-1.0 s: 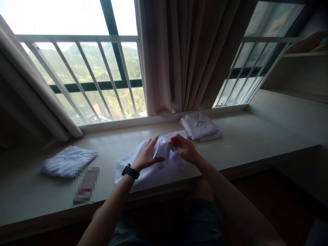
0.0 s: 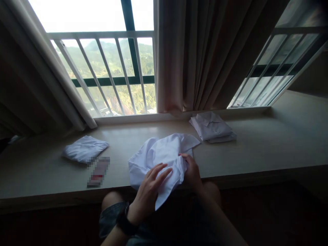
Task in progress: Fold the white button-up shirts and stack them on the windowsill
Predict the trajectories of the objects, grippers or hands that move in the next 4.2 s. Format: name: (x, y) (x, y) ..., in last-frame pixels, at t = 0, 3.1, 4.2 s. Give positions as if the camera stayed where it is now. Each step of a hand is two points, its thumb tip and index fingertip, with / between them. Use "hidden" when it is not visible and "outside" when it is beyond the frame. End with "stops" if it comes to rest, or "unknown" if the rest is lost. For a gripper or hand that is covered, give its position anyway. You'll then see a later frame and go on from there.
white button-up shirt: (160, 159) (164, 107) (158, 159)
left hand: (166, 190)/(170, 169) (99, 110)/(100, 108) (120, 189)/(119, 188)
right hand: (179, 165)/(178, 159) (239, 109)/(235, 106) (195, 195)/(191, 188)

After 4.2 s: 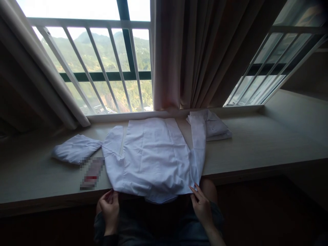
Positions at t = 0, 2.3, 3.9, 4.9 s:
left hand: (115, 191)/(114, 189) (121, 189)/(122, 183) (120, 189)/(122, 183) (122, 192)/(120, 188)
right hand: (193, 194)/(189, 186) (226, 173)/(229, 173) unknown

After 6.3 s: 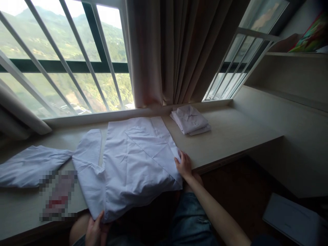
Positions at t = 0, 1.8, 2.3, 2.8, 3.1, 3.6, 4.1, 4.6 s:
right hand: (176, 158)/(179, 151) (159, 153)/(160, 149) unknown

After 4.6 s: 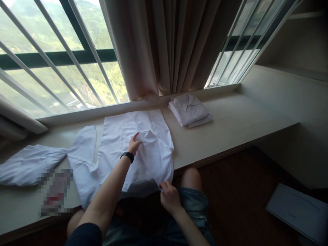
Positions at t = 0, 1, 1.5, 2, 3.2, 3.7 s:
right hand: (164, 191)/(159, 190) (169, 152)/(170, 150) (169, 151)/(170, 150) (168, 151)/(169, 148) (168, 149)/(171, 145) (168, 150)/(171, 147)

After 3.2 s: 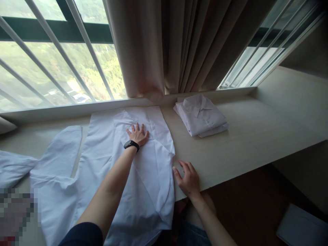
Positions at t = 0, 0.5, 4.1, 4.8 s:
white button-up shirt: (126, 171) (121, 176) (118, 194) (127, 180)
left hand: (149, 132)/(145, 125) (157, 156)/(157, 145) outside outside
right hand: (175, 169)/(179, 162) (175, 171)/(178, 165) (136, 199)/(134, 185) (136, 200)/(133, 186)

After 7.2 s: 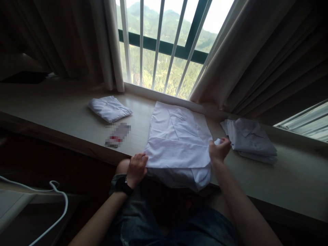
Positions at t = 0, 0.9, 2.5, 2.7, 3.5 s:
white button-up shirt: (178, 145) (174, 143) (178, 140) (178, 142) (176, 138)
left hand: (143, 165)/(148, 160) (144, 166)/(148, 162) (169, 168)/(174, 162) (167, 163)/(170, 156) (160, 154)/(162, 152)
right hand: (212, 141)/(220, 137) (156, 131)/(158, 132) (194, 102)/(193, 104) (187, 115)/(189, 113) unknown

